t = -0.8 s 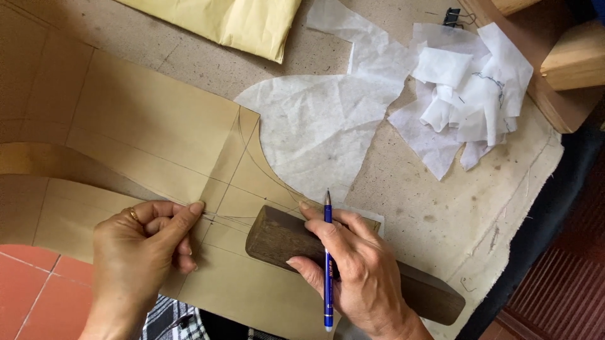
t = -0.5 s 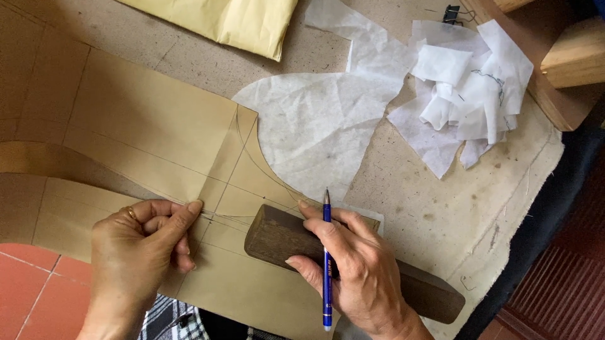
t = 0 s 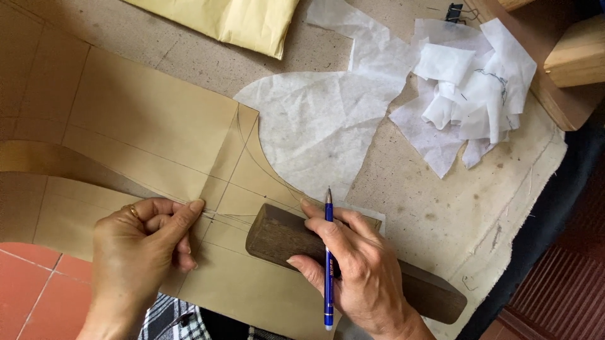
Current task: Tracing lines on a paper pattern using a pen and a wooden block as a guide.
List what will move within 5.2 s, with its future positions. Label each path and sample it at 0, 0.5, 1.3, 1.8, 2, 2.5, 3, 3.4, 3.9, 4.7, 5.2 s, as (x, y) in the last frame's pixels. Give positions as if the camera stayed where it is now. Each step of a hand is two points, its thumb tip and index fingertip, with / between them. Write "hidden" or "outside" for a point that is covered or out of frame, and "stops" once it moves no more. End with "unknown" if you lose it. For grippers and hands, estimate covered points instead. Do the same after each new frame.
left hand: (198, 200)/(192, 222) (199, 200)/(192, 226) (207, 211)/(191, 211) (290, 177)/(281, 178) (291, 177)/(277, 182) (292, 180)/(277, 180) (293, 179)/(278, 179) (292, 178)/(277, 180) (298, 181)/(279, 182) (301, 176)/(286, 173) (255, 207)/(275, 191)

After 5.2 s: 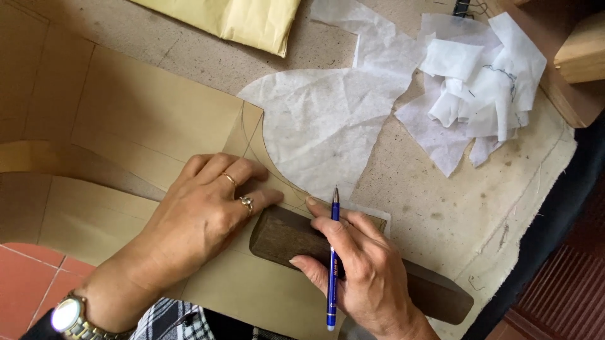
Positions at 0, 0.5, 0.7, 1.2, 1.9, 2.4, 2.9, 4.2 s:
blue pen: (334, 259) (333, 260) (330, 257) (325, 258) (323, 258) (321, 260) (324, 256) (323, 262)
left hand: (259, 209)/(279, 192) (265, 213)/(287, 203) (266, 207)/(288, 203) (264, 207)/(287, 206) (269, 209)/(287, 205) (258, 209)/(275, 186) (254, 199)/(256, 152) (268, 180)/(256, 132)
right hand: (291, 257)/(314, 224) (284, 272)/(312, 223) (284, 272)/(311, 222) (292, 256)/(306, 223) (282, 257)/(307, 225) (274, 269)/(308, 223) (272, 275)/(308, 220) (271, 274)/(307, 221)

